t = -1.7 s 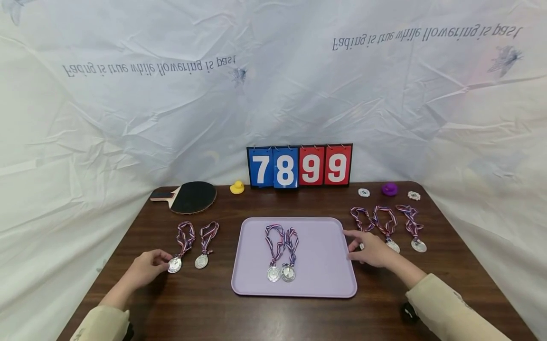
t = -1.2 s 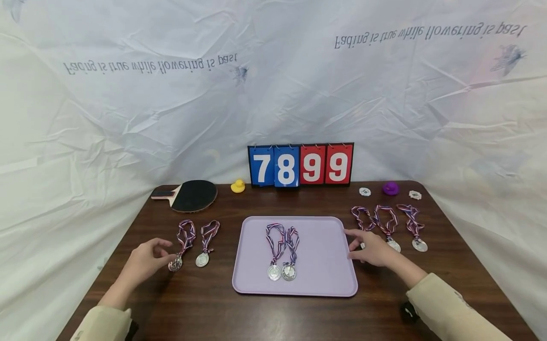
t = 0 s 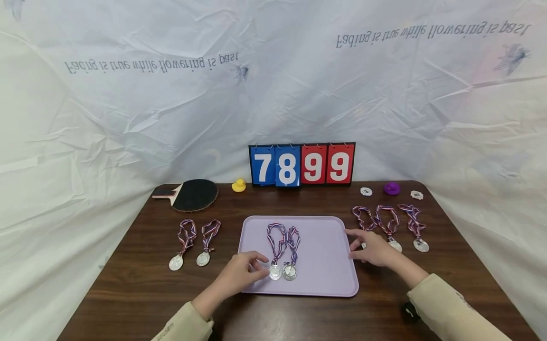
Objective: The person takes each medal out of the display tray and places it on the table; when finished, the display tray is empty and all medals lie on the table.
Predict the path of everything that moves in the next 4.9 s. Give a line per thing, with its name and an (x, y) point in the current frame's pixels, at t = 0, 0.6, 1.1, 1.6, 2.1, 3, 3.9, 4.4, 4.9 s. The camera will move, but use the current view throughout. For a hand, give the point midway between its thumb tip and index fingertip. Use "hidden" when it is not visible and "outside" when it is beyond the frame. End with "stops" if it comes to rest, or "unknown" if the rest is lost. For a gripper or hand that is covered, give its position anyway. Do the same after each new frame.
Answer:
silver medal with striped ribbon: (276, 257) (276, 257) (277, 257) (279, 258) (279, 258) (273, 244) (219, 224) (179, 219) (165, 225)
left hand: (269, 270) (272, 272) (273, 274) (274, 276) (276, 277) (267, 256) (210, 237) (168, 228) (153, 236)

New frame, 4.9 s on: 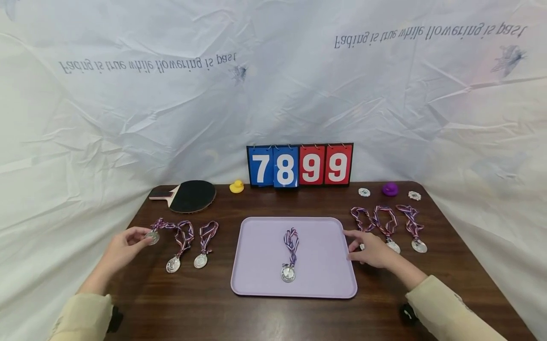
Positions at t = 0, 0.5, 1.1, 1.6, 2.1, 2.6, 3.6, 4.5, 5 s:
silver medal with striped ribbon: (162, 226) (154, 247) (153, 253) stops
left hand: (150, 238) (142, 260) (138, 269) (136, 256) (174, 255) (229, 266) (282, 273) stops

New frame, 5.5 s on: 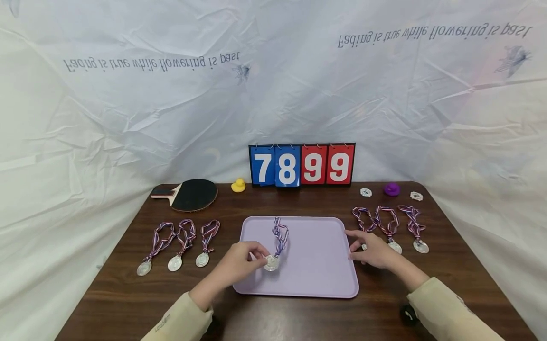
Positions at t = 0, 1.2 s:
silver medal with striped ribbon: (278, 247) (228, 250)
left hand: (269, 262) (218, 259)

